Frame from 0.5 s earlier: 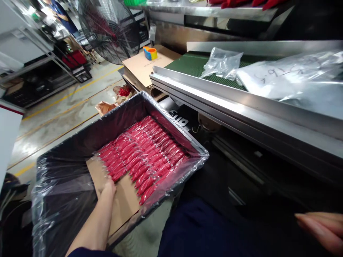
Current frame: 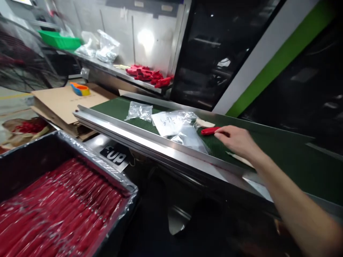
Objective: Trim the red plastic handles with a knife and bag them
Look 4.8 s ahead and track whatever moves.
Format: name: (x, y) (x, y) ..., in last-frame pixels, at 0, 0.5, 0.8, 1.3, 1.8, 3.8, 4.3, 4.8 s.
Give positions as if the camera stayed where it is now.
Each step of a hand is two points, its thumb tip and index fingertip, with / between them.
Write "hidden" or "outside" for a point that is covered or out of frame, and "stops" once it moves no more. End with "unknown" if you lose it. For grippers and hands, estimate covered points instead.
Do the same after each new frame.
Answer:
red plastic handle: (210, 131) (210, 131) (210, 131) (210, 131) (212, 132) (227, 244) (202, 248) (189, 218)
small clear plastic bag: hidden (189, 137) (192, 136) (194, 178) (186, 193) (193, 224) (182, 216) (173, 212)
right hand: (214, 136)/(213, 137) (189, 145)/(192, 144) (198, 133)/(201, 137) (212, 155)/(212, 166) (223, 129)/(225, 131) outside outside (215, 246)/(212, 240)

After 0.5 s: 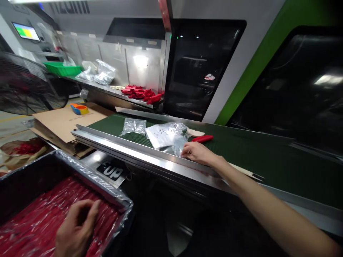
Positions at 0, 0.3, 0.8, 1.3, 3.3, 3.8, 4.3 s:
red plastic handle: (203, 138) (203, 138) (203, 138) (203, 141) (220, 254) outside (183, 228)
small clear plastic bag: (180, 147) (182, 146) (181, 186) (175, 201) (184, 232) (173, 225) (167, 223)
right hand: (181, 155)/(184, 154) (187, 143)/(191, 147) (196, 163)/(198, 173) (212, 137)/(215, 139) outside outside (206, 255)/(202, 248)

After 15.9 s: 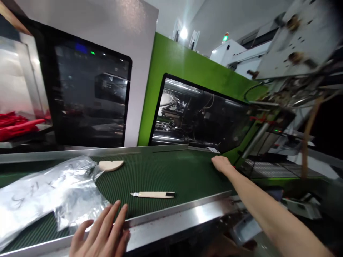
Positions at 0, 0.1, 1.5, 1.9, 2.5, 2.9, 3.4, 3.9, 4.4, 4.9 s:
cream-handled trimming knife: (153, 194) (153, 194) (156, 196) (157, 244) outside outside outside outside outside outside
right hand: (209, 164)/(211, 160) (203, 163)/(205, 159) (155, 204)/(151, 200) unknown

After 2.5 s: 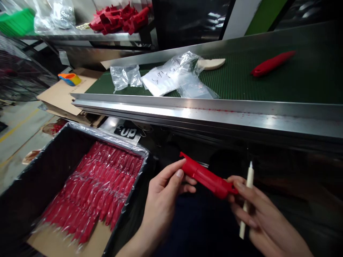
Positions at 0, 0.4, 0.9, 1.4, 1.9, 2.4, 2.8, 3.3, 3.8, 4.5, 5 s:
red plastic handle: (208, 178) (206, 175) (200, 173) (192, 175) (191, 181) (194, 197) (193, 206) (190, 207) (185, 203) (178, 189) (187, 198)
cream-handled trimming knife: (247, 199) (242, 196) (243, 192) (241, 197) (233, 200) (232, 185) (230, 173) (235, 171) (229, 187) (235, 189) (237, 175)
left hand: (184, 170)/(188, 162) (184, 169)/(186, 168) (180, 165)/(180, 161) (184, 166)/(187, 166) (181, 165)/(182, 157) (186, 172)/(189, 164) (185, 176)/(198, 177) (186, 177)/(200, 181) (183, 172)/(191, 172) (180, 161)/(186, 160) (208, 189)/(196, 182)
right hand: (233, 183)/(224, 183) (232, 176)/(222, 178) (223, 185)/(216, 184) (231, 188)/(214, 176) (234, 194)/(221, 179) (231, 189)/(220, 174) (229, 182)/(209, 170) (231, 182)/(209, 170) (227, 197)/(201, 187) (235, 204)/(210, 192) (232, 183)/(207, 170)

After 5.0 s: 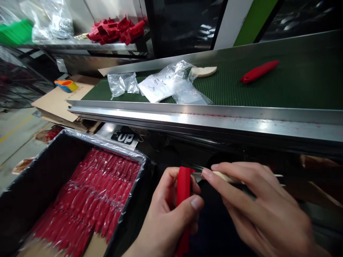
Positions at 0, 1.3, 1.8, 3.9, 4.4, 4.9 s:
red plastic handle: (184, 203) (183, 214) (184, 214) (268, 85) stops
red plastic handle: (259, 72) (259, 72) (259, 72) hidden hidden (240, 188)
cream-handled trimming knife: (233, 178) (234, 180) (232, 179) hidden hidden (312, 181)
left hand: (204, 194)/(193, 187) (186, 191)/(201, 192) (184, 191)/(204, 197) unknown
right hand: (228, 187)/(203, 175) (231, 189)/(212, 177) (225, 192)/(204, 183) unknown

